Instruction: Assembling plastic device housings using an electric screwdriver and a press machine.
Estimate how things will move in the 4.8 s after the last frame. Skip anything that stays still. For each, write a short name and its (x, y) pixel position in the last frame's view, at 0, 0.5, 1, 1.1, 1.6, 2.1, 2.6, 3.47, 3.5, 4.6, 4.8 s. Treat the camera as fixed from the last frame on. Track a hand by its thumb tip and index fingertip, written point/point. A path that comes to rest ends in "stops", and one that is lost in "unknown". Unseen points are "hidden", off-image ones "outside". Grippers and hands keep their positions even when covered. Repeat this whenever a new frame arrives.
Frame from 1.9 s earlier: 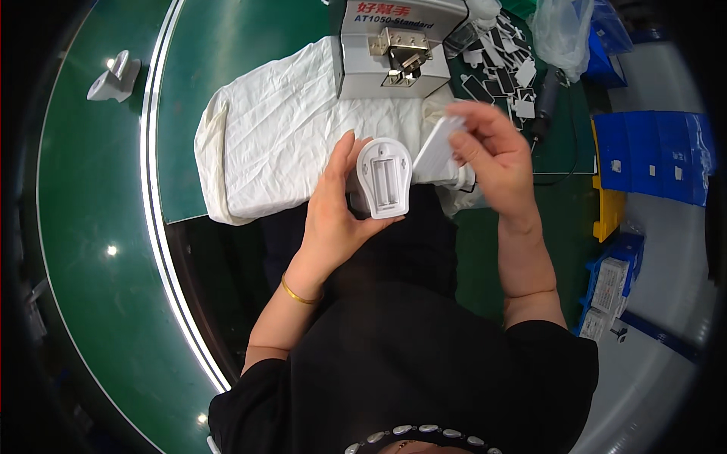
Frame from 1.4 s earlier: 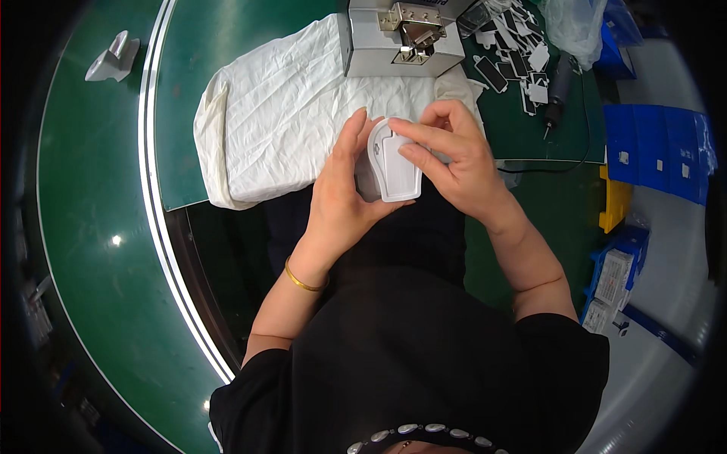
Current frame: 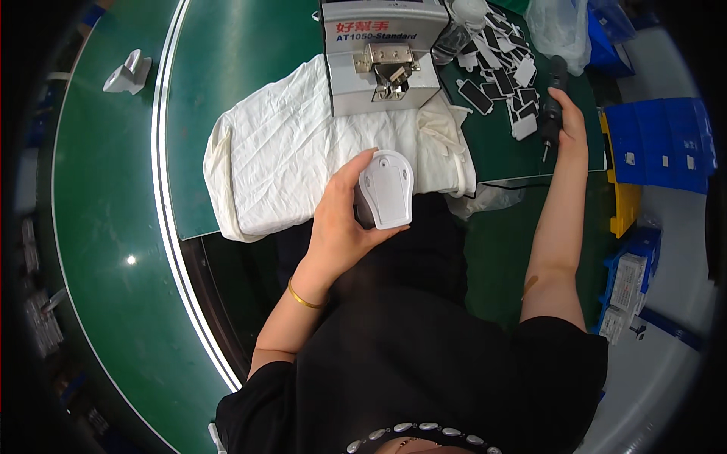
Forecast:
white toilet-shaped plastic housing: (385, 190) (384, 192) (386, 189) (384, 191) (384, 191) (385, 191) (382, 189) (376, 184) (378, 186) (115, 132) (115, 132)
dark electric screwdriver: (553, 102) (462, 1) outside outside (497, 112) (468, 113) (462, 105) (564, 118) (559, 115) (551, 93) (551, 93)
left hand: (398, 223)/(370, 152) (396, 223)/(372, 160) (399, 224)/(408, 183) stops
right hand: (549, 88)/(545, 93) (477, 25)/outside outside outside (434, 110)/(455, 14) (415, 116)/(433, 29) (414, 112)/(424, 32) (554, 99)/(557, 102) (550, 98)/(551, 101) (429, 127)/(431, 109) (375, 157)/(371, 140)

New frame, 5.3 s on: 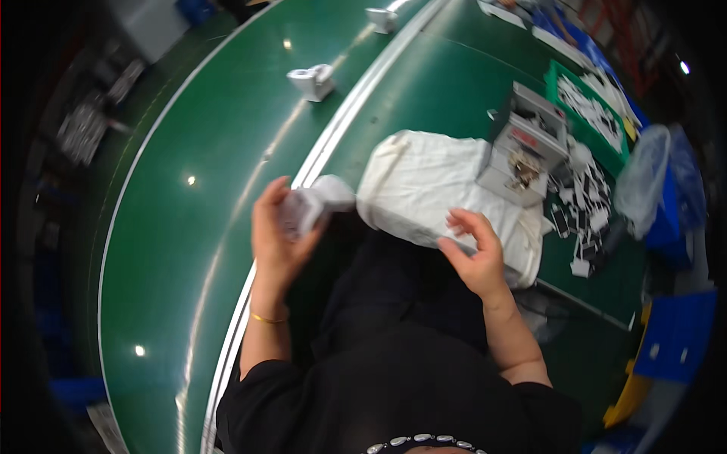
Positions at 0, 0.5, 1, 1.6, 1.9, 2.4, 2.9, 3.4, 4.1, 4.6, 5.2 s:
white toilet-shaped plastic housing: (309, 207) (481, 236) (484, 239) (480, 241) (479, 240) (479, 243) (473, 262) (469, 284) (475, 324) (480, 313) (495, 241)
white plastic battery cover: (580, 268) (580, 268) (577, 269) (556, 233) (487, 242) (481, 253) (471, 275) (461, 297) (476, 328) (476, 318) (492, 248)
left hand: (314, 221)/(284, 181) (477, 280)/(479, 200) (469, 276)/(473, 205) (470, 280)/(477, 208) (473, 277)/(479, 208) (472, 276)/(481, 209) (467, 298)/(474, 223) (463, 287)/(467, 237) (463, 354)/(484, 294) (469, 338)/(487, 287) (489, 277)/(492, 203)
right hand: (442, 243)/(452, 212) (456, 264)/(502, 236) (577, 274)/(584, 263) (548, 234)/(556, 216) (492, 242)/(491, 224) (486, 248)/(488, 225) (485, 267)/(487, 240) (474, 288)/(487, 257) (494, 319)/(491, 297) (495, 305)/(492, 286) (612, 239)/(614, 249)

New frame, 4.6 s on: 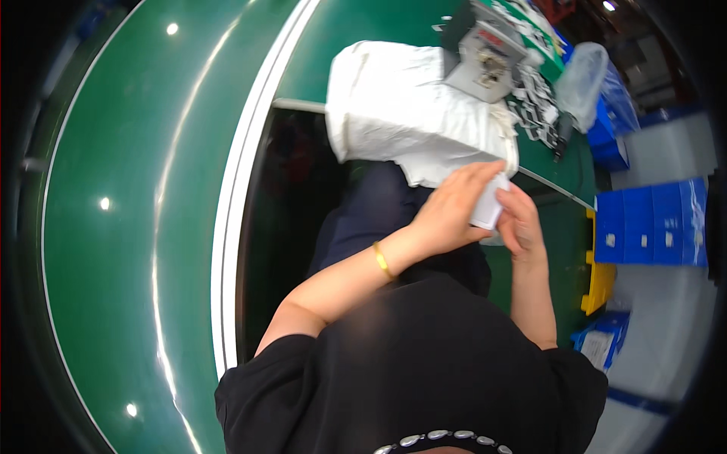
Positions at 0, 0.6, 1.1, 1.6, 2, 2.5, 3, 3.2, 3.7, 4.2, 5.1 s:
dark electric screwdriver: (563, 133) (556, 142) (586, 132) (554, 31) (544, 30) (562, 62) (553, 54) (552, 54) (560, 74) (577, 144) (551, 140)
white toilet-shaped plastic housing: (490, 200) (530, 104) (496, 110) (478, 135) (477, 140) (476, 143) (475, 145) (475, 146) (475, 145) (475, 123) (268, 2)
white plastic battery cover: (488, 205) (479, 137) (471, 142) (472, 156) (475, 160) (478, 157) (479, 156) (480, 156) (478, 157) (470, 147) hidden
left hand: (486, 228)/(501, 164) (482, 166)/(471, 95) (470, 173)/(470, 109) (472, 178)/(485, 141) (474, 180)/(488, 142) (477, 175)/(488, 139) unknown
right hand: (500, 190)/(486, 175) (559, 136)/(561, 145) (593, 130)/(587, 113) (530, 25)/(547, 10) (524, 18)/(533, 8) (541, 72)/(548, 48) (551, 67)/(555, 46) (546, 66)/(552, 48) (529, 77)/(543, 61) (565, 129)/(570, 135) (550, 135)/(555, 139)

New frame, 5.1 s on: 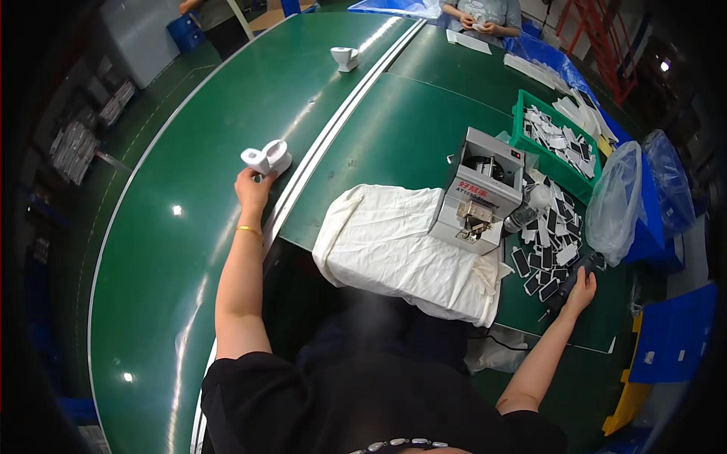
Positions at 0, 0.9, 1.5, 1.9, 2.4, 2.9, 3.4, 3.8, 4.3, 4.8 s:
left hand: (273, 173)/(260, 169) (311, 187)/(286, 163) (339, 204)/(325, 188) (341, 205)/(328, 189) (340, 205)/(328, 192) stops

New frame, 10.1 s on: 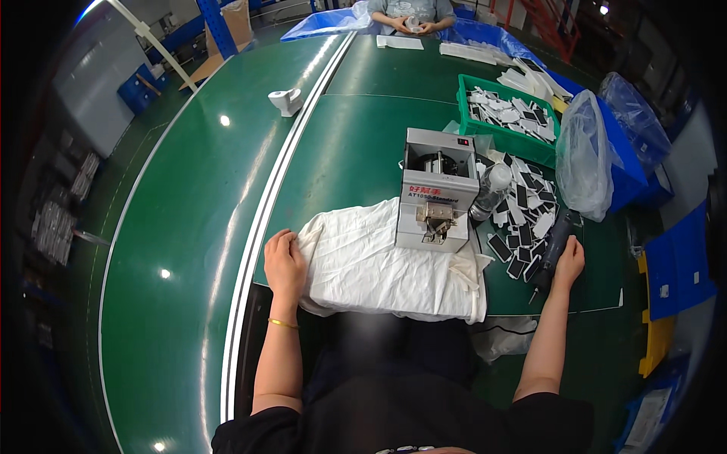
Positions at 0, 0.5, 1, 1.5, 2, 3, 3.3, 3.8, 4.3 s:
left hand: (292, 241)/(293, 236) (292, 242)/(293, 237) (293, 243)/(293, 239) (292, 242)/(293, 237) (285, 243)/(285, 236) (280, 238)/(276, 227) (281, 241)/(278, 230) (289, 243)/(286, 232) (296, 241)/(293, 230)

